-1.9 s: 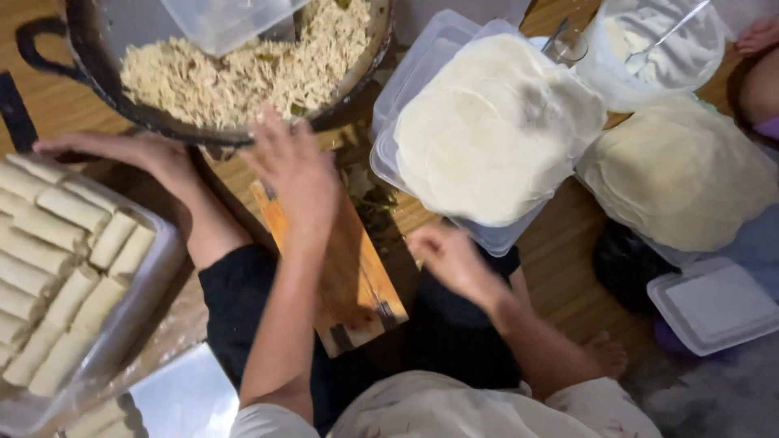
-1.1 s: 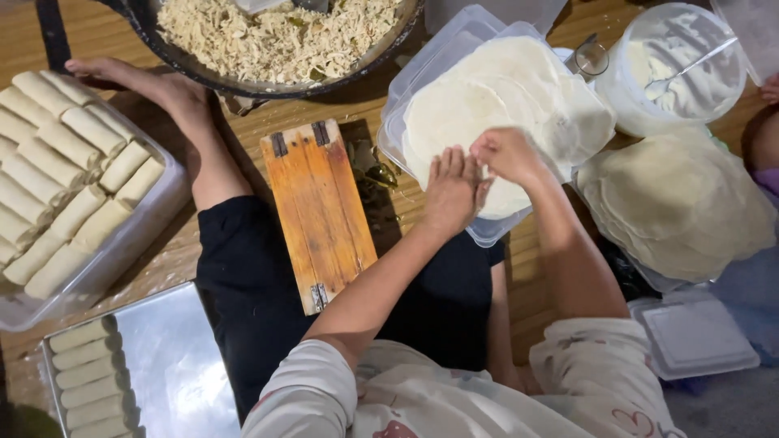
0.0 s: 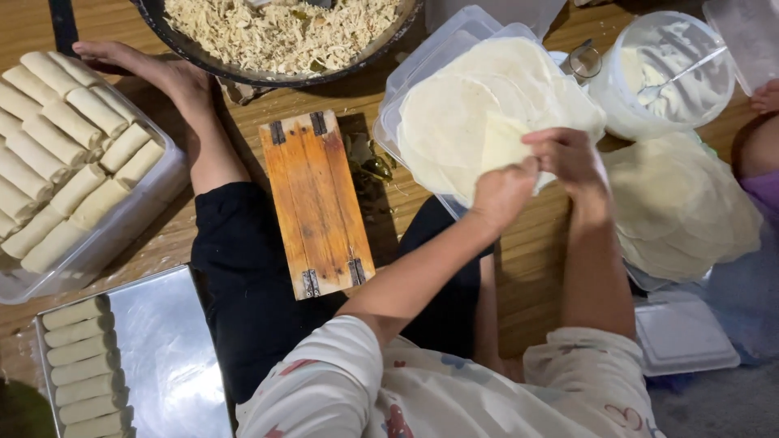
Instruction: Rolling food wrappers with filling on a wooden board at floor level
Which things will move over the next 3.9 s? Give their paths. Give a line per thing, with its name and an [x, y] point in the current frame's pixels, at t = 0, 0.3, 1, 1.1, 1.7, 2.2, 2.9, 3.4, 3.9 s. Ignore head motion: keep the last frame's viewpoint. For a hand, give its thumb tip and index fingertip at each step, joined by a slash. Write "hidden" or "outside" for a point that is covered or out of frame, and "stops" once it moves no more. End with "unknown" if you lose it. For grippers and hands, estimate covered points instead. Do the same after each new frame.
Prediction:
thin pale wrapper with ragged edge: [509, 148] [556, 164] [445, 222] [424, 228] [335, 260] [327, 265] [337, 239] [316, 174] [328, 192]
left hand: [521, 171]/[527, 168] [593, 182]/[594, 168] [412, 239]/[413, 228] [389, 235]/[391, 222] [271, 196]/[331, 228] [306, 286]/[305, 266] [296, 234]/[306, 227] [295, 207]/[306, 190] [331, 243]/[317, 214]
right hand: [535, 149]/[528, 135] [617, 186]/[613, 161] [470, 191]/[462, 204] [447, 183]/[439, 200] [369, 239]/[340, 216] [349, 263]/[348, 254] [365, 214]/[353, 205] [357, 193]/[339, 187] [370, 220]/[349, 209]

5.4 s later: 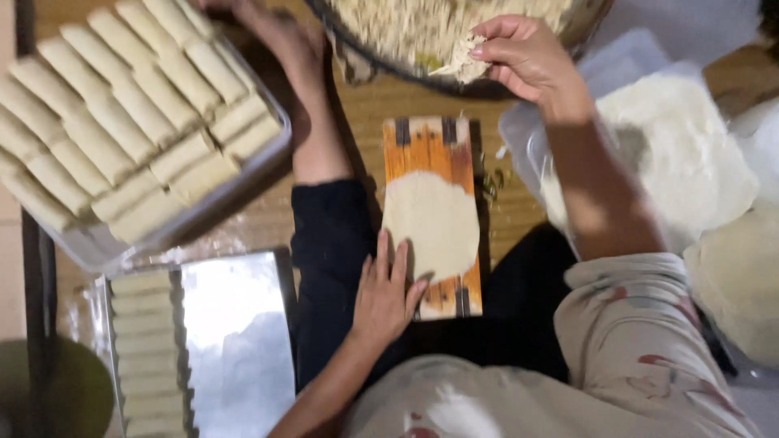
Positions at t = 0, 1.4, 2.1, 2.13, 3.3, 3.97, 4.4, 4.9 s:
pinch of shredded filling: [463, 58] [433, 256] [427, 257] [427, 257] [438, 254] [438, 254] [437, 249] hidden
left hand: [425, 284]/[400, 245] [420, 268]/[420, 261] [424, 279]/[423, 248] [424, 278]/[422, 249] [432, 290]/[433, 292] [430, 272]/[426, 264] [422, 257]/[429, 256] [422, 248]/[422, 247]
right hand: [477, 57]/[472, 41] [451, 258]/[448, 257] [437, 266]/[436, 258] [435, 265]/[435, 258] [462, 269]/[460, 260] [453, 268]/[448, 264] [456, 255]/[452, 254] [452, 251]/[450, 231]

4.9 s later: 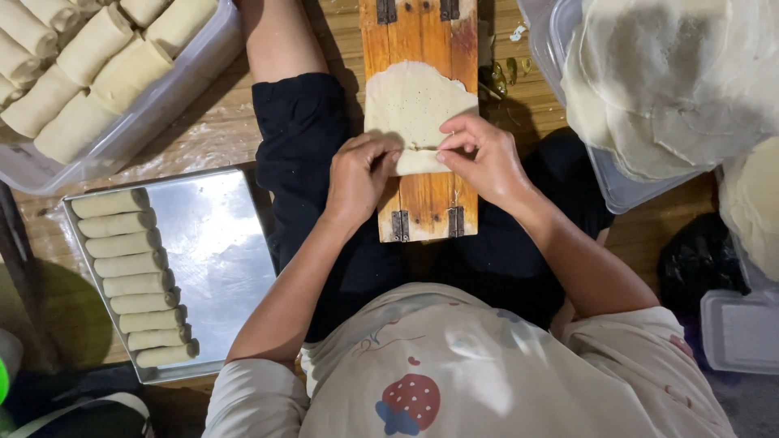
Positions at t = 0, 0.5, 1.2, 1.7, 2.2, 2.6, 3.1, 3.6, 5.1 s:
thin pale wrapper with ragged edge: [420, 119] [420, 121] [423, 124] [406, 119] [402, 123] [400, 127] [386, 114] [379, 117] [397, 116]
left hand: [400, 155]/[400, 154] [443, 198]/[438, 157] [448, 188]/[449, 160] [433, 190]/[434, 150] [430, 185]/[431, 150] [429, 189]/[412, 146] [367, 163]/[359, 157] [375, 166]/[372, 162] [403, 171]/[384, 144]
right hand: [440, 158]/[438, 133] [446, 160]/[444, 141] [453, 215]/[461, 189] [434, 226]/[464, 192] [440, 229]/[466, 189] [468, 201]/[480, 167] [371, 173]/[373, 171] [377, 135]/[378, 118] [425, 166]/[423, 151]

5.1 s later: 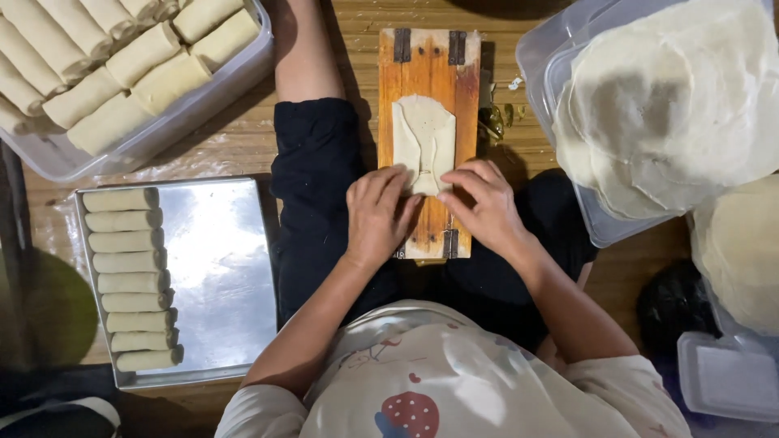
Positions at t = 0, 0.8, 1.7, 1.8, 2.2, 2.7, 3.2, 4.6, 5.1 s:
thin pale wrapper with ragged edge: [424, 146] [430, 154] [431, 137] [432, 133] [435, 112] [435, 89] [443, 74] [331, 232] outside
left hand: [423, 195]/[409, 169] [420, 203]/[422, 189] [415, 183]/[411, 158] [416, 169]/[409, 152] [424, 146]/[421, 125] [412, 96]/[411, 72] [422, 105]/[420, 74] [353, 203]/[343, 186] [113, 321]/[115, 326]
right hand: [443, 192]/[442, 179] [434, 207]/[440, 188] [444, 179]/[442, 157] [447, 165]/[442, 149] [447, 130]/[447, 126] [450, 101]/[446, 88] [441, 111]/[443, 89] [367, 210]/[363, 184] [343, 262]/[330, 239]

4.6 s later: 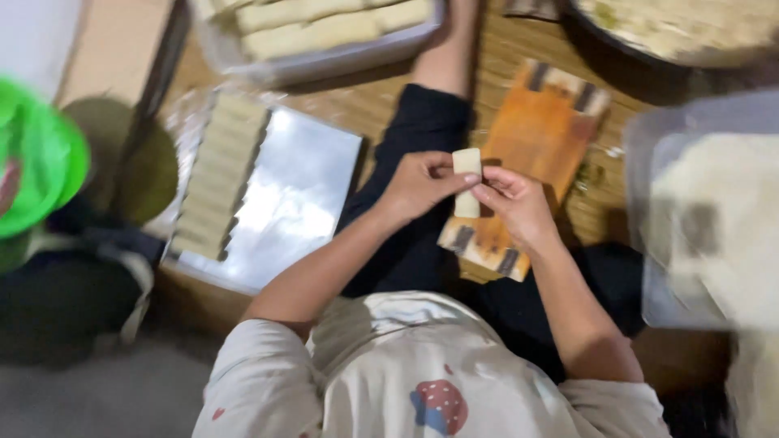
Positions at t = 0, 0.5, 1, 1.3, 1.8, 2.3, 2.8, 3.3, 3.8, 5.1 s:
thin pale wrapper with ragged edge: [467, 183] [215, 206] [284, 136] [296, 127] stops
thin pale round wrapper: hidden hidden hidden hidden hidden [750, 264] outside [760, 249] [702, 299] [557, 194]
left hand: [466, 181]/[459, 166] [201, 193]/[194, 200] [267, 124]/[271, 136] [280, 114]/[279, 126] [305, 131]/[299, 140] [569, 203]/[589, 198] [717, 239]/[768, 231] [767, 220]/[760, 218] [671, 299]/[665, 295] [526, 169]/[540, 156]
right hand: [470, 195]/[475, 173] [429, 228]/[427, 204] [437, 234]/[434, 216] [436, 238]/[435, 219] [552, 269]/[557, 254] outside outside [762, 245]/outside [720, 342]/[735, 329] [619, 208]/[612, 190]

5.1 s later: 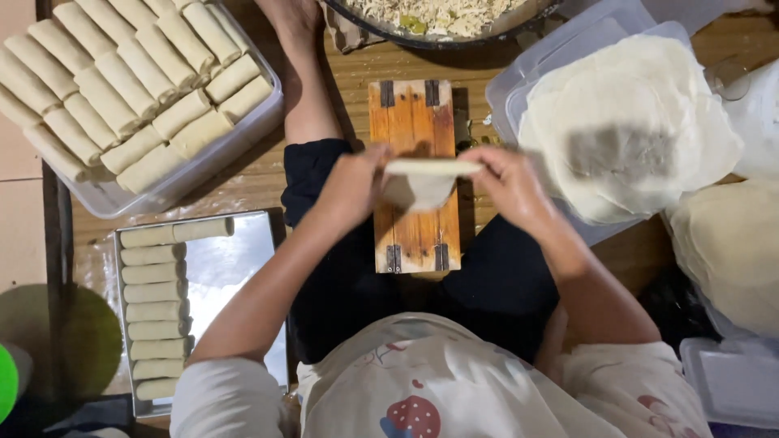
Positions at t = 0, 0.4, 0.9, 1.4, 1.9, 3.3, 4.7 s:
thin pale round wrapper: [426, 180] [412, 128] [413, 167] [406, 171] stops
left hand: [389, 174]/[394, 158] [382, 150]/[397, 135] [385, 211]/[397, 181] [397, 225]/[387, 171] [382, 188]/[365, 152] [400, 208]/[396, 200] [400, 209]/[406, 188]
right hand: [474, 169]/[460, 158] [451, 163]/[440, 152] [438, 217]/[433, 201] [455, 157]/[456, 129] [424, 4]/outside [412, 203]/[405, 196] [472, 128]/[480, 118]

